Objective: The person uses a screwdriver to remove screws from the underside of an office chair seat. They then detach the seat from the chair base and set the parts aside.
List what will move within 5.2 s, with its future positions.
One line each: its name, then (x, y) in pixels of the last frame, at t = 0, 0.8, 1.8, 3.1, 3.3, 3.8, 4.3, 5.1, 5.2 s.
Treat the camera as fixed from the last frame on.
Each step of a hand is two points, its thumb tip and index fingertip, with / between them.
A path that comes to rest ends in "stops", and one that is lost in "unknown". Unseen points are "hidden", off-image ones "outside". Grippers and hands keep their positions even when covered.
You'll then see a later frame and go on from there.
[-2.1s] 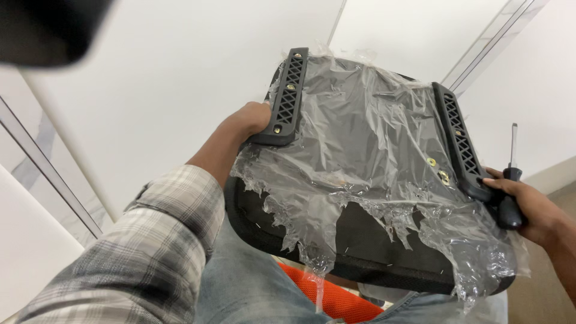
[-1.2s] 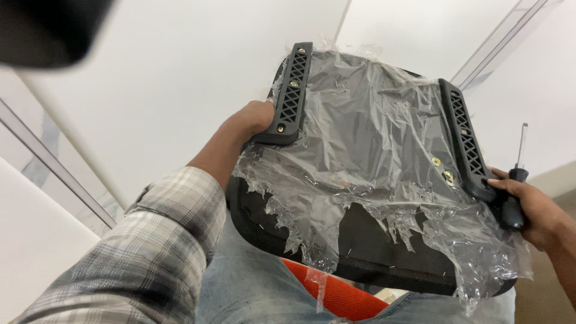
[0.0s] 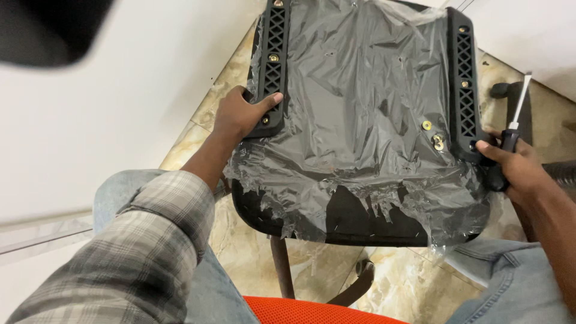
black chair seat in torn plastic wrap: (360, 117) (351, 109) (359, 110) (375, 87) stops
black-handled screwdriver: (510, 135) (474, 138) (471, 148) outside outside outside outside outside outside
five-legged wheeled chair base with mounting plate: (544, 176) (544, 176) (544, 176) (544, 176) (544, 176) (544, 176) (544, 176) outside outside
left hand: (281, 100)/(252, 103) (277, 94)/(257, 94) (291, 96)/(260, 82) outside outside outside outside outside outside
right hand: (481, 145)/(483, 133) (448, 149)/(454, 140) (450, 155)/(459, 146) outside outside outside outside outside outside

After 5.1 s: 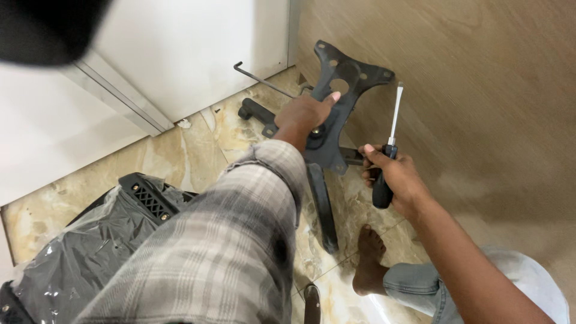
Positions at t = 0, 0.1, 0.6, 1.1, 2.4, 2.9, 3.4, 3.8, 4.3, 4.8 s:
black-handled screwdriver: (391, 147) (393, 149) (390, 166) (350, 159) hidden (295, 135) (208, 144) (79, 158) outside outside
five-legged wheeled chair base with mounting plate: (322, 131) (319, 134) (315, 151) (311, 162) (295, 173) (269, 168) (166, 176) (17, 153) outside outside
left hand: (339, 93)/(310, 106) (337, 95)/(309, 108) (325, 112)/(294, 139) (306, 117)/(287, 147) (261, 145)/(254, 176) (190, 157)/(204, 193) outside unknown
right hand: (369, 147)/(362, 152) (371, 150)/(364, 156) (368, 164)/(363, 166) (313, 159)/(304, 160) (293, 145)/(284, 149) (276, 143)/(267, 148) (139, 147)/(116, 148) (39, 133)/(26, 137) outside outside

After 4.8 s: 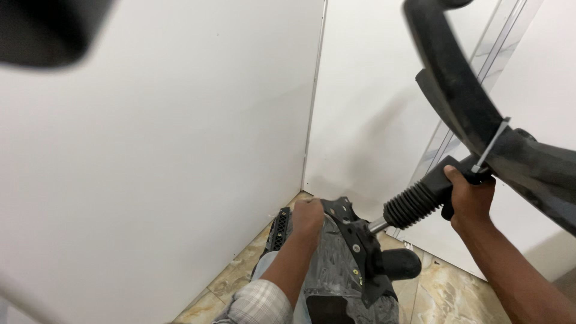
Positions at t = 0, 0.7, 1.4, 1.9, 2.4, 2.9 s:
black-handled screwdriver: (474, 171) (423, 198) (382, 219) (455, 304) outside (483, 296)
five-legged wheeled chair base with mounting plate: (455, 176) (413, 237) (401, 226) (358, 231) (344, 226) (353, 223)
left hand: (316, 198)/(315, 204) (440, 246)/(436, 260) (406, 271)/(399, 256) (354, 267)/(352, 265) (310, 244)/(317, 251) (330, 296)/(329, 296)
right hand: (448, 169)/(462, 165) (402, 261)/(412, 256) (387, 245)/(387, 238) (437, 305)/(434, 299) (493, 296)/(480, 293) (460, 274)/(449, 275)

